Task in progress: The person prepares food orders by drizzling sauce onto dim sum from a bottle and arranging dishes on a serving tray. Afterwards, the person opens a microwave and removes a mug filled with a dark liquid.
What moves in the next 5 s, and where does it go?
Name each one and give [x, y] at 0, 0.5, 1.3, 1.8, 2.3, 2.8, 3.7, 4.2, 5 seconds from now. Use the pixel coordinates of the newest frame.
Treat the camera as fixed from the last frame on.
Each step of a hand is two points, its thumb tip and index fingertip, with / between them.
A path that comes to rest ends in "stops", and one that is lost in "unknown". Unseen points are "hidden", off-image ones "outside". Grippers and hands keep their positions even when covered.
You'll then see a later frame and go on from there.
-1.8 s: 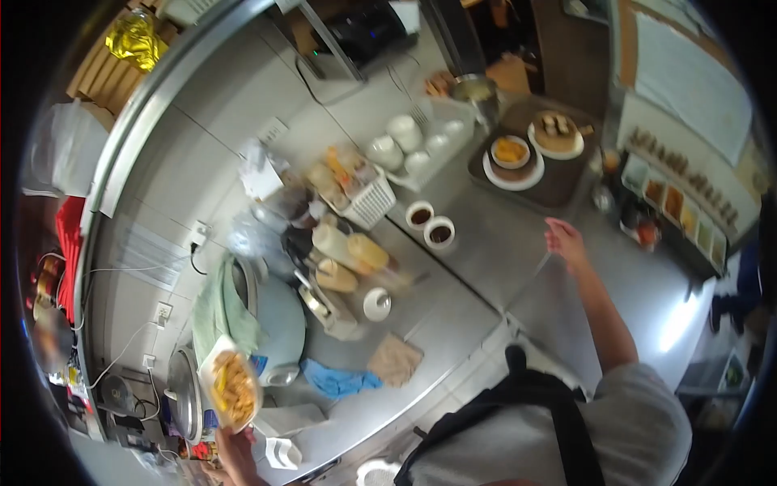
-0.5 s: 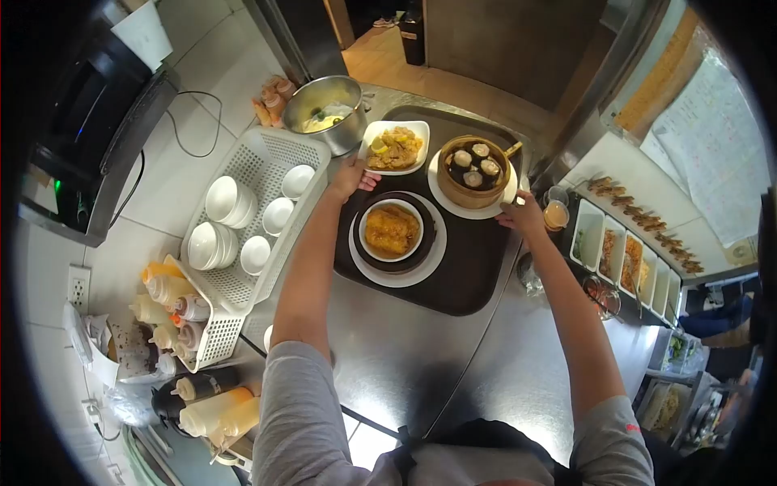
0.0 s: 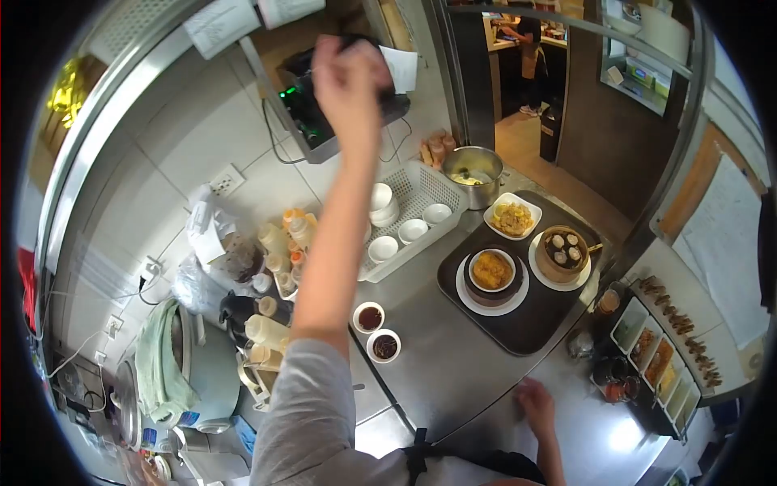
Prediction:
paper order ticket: [291, 11] [328, 168] [211, 210] [206, 232] [206, 232] [206, 232] hidden hidden hidden
left hand: [373, 58]/[360, 47] [323, 199]/[322, 160] [205, 222]/[201, 214] [301, 393]/[277, 371] outside/[390, 482] outside unknown
right hand: [524, 392]/[526, 378] [518, 423]/[514, 415] [505, 409]/[507, 400] [523, 412]/[527, 416] [563, 366]/[589, 345] outside outside outside outside

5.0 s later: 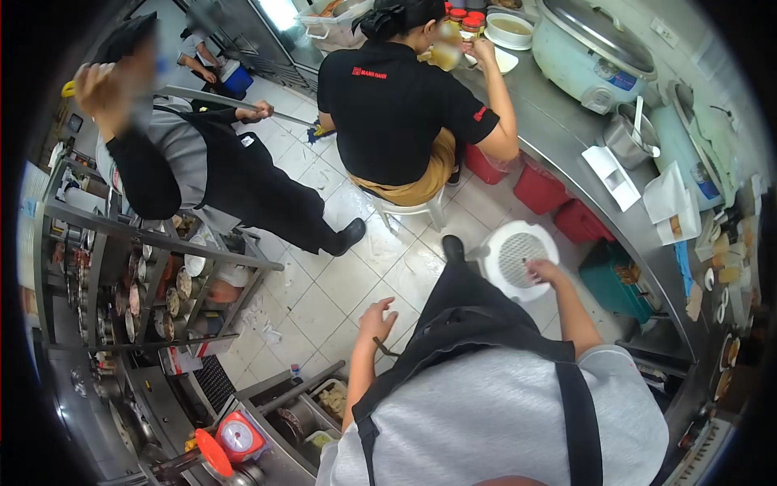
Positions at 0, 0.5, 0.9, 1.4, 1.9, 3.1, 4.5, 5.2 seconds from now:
white plastic stool: [520, 260] [564, 254] [564, 254] [564, 254] [564, 254] [564, 254] hidden hidden
left hand: [397, 316]/[393, 298] [349, 166]/[331, 156] [382, 113]/[362, 116] [378, 108]/[359, 114] [321, 78]/[299, 81] [335, 61]/[323, 59] [350, 26]/[339, 24] [344, 29]/[333, 26]
right hand: [526, 262]/[527, 269] [595, 118]/[593, 111] outside outside outside outside outside [481, 42]/[469, 53]

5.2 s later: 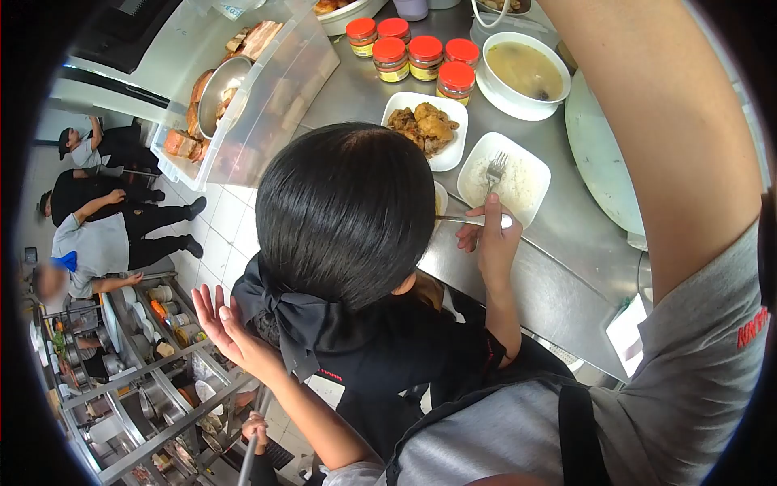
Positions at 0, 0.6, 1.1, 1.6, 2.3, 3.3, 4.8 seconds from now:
left hand: [217, 312]/[195, 291] [202, 341]/[180, 326] [205, 341]/[185, 329] [243, 303]/[230, 286] [242, 321]/[222, 304] [270, 372]/[267, 357] [109, 146]/[105, 127]
right hand: [495, 193]/[469, 214] [490, 194]/[470, 210] [491, 190]/[468, 211] [496, 193]/[475, 209] outside [226, 316]/[214, 296] [121, 93]/[123, 68]

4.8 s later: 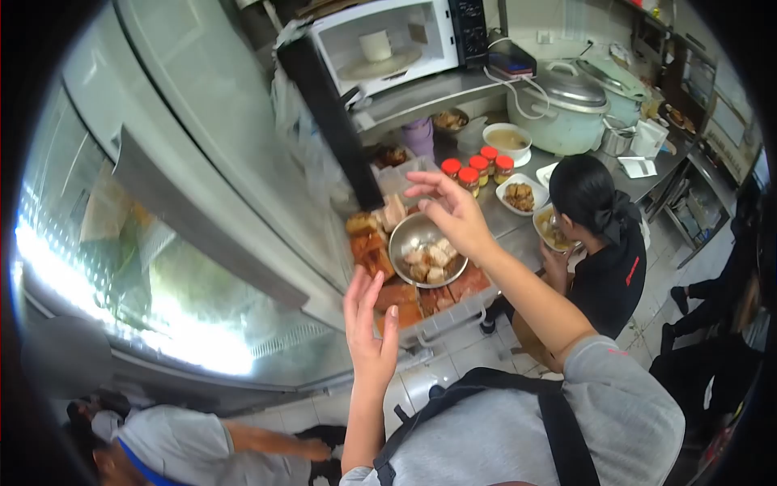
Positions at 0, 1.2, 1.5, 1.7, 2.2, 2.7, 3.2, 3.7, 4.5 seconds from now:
black microwave door: [330, 122] [322, 123] [312, 134] [310, 132] [308, 128] [316, 122] [319, 127] [318, 129] [413, 82]
white mug with blue rim: [375, 46] [374, 46] [372, 47] [372, 48] [372, 48] [371, 49] [369, 48] [375, 38] [685, 145]
left hand: [392, 308]/[381, 276] [402, 201]/[373, 189] [401, 230]/[351, 206] [399, 221]/[359, 205] [385, 214]/[356, 206] [393, 211]/[360, 201] [386, 203]/[374, 214] [373, 203]/[331, 184] [486, 144]/[474, 111]
right hand: [425, 204]/[412, 178] [376, 26]/[387, 32] [381, 19]/[386, 28] [386, 25]/[389, 33] [386, 28]/[397, 32] [388, 27]/[394, 36] [383, 35]/[388, 43] [392, 23]/[398, 34] [705, 58]/[711, 98]

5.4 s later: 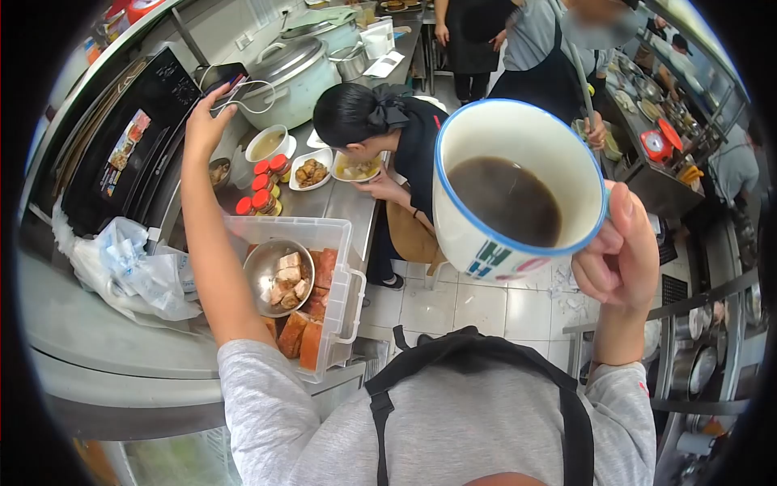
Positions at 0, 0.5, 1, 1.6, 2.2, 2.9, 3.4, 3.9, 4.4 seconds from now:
white mug with blue rim: [516, 191] [562, 327] [486, 437] outside outside outside outside [460, 461] [471, 450]
left hand: [234, 106]/[225, 85] [133, 110]/[147, 55] [448, 307]/[452, 300] [445, 303]/[453, 291] [445, 302]/[455, 291] [445, 301]/[447, 290] [449, 295]/[459, 254] [444, 235]/[407, 186] [382, 178]/[342, 190]
right hand: [623, 173]/[609, 231] [586, 396]/[617, 391] [501, 476]/[543, 484] outside outside outside outside outside outside

